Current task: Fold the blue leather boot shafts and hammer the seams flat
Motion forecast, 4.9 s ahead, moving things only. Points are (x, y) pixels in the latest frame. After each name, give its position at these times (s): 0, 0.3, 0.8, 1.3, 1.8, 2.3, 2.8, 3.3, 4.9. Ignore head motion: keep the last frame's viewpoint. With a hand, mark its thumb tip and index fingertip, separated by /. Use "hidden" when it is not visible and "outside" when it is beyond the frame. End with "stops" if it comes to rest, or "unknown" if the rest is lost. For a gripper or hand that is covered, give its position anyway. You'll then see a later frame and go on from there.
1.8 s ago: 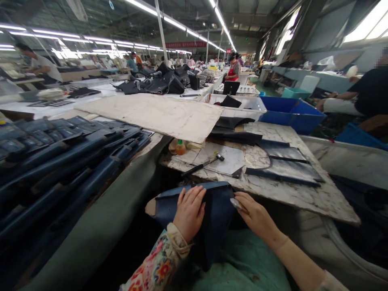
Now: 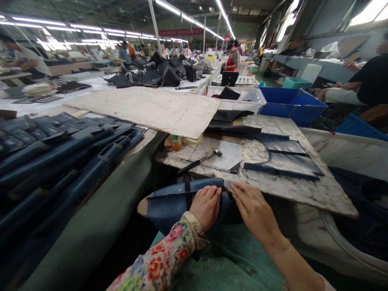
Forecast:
blue leather boot shaft with black seam tape: (190, 207) (189, 207) (191, 210) (190, 214) (189, 216) (189, 213) stops
small flat scraper tool: (229, 187) (222, 191) (198, 193) (195, 197) (194, 197) (192, 200) (190, 195) (198, 195) (187, 200)
left hand: (218, 199)/(222, 190) (208, 200)/(213, 192) (191, 203)/(194, 194) (185, 218)/(188, 202) (184, 206)/(184, 200) (184, 208)/(189, 200) (185, 208)/(190, 198) (177, 208)/(182, 200) (150, 212)/(155, 206)
right hand: (234, 198)/(227, 188) (228, 200)/(220, 191) (204, 202)/(197, 193) (200, 204)/(195, 196) (198, 201)/(193, 198) (198, 204)/(192, 201) (196, 201)/(189, 194) (204, 203)/(196, 197) (199, 209)/(184, 202)

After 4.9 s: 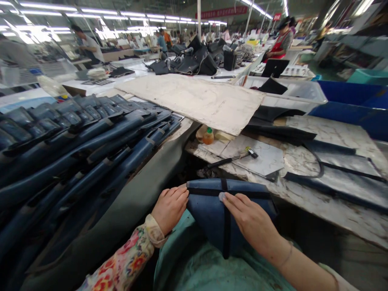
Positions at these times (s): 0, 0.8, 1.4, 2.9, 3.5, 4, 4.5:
black-handled hammer: (233, 158) (239, 155) (205, 198) hidden (221, 207) (233, 199) (240, 164)
small flat scraper tool: (224, 198) (227, 206) (230, 214) (231, 214) (232, 213) (232, 213) (246, 214)
left hand: (187, 200)/(190, 195) (231, 162)/(229, 159) (189, 218)/(190, 220) unknown
right hand: (236, 211)/(220, 199) (239, 221)/(226, 207) (243, 231)/(229, 216) (245, 229)/(230, 214) (245, 230)/(231, 213) (244, 228)/(231, 213) (255, 225)/(247, 206)

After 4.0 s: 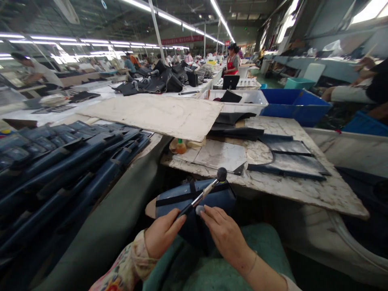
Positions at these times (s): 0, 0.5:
black-handled hammer: (199, 198) (205, 166)
small flat scraper tool: (201, 211) (212, 209)
left hand: (184, 218)/(184, 225) (194, 180)/(192, 180)
right hand: (212, 222)/(200, 212) (220, 216)/(212, 201)

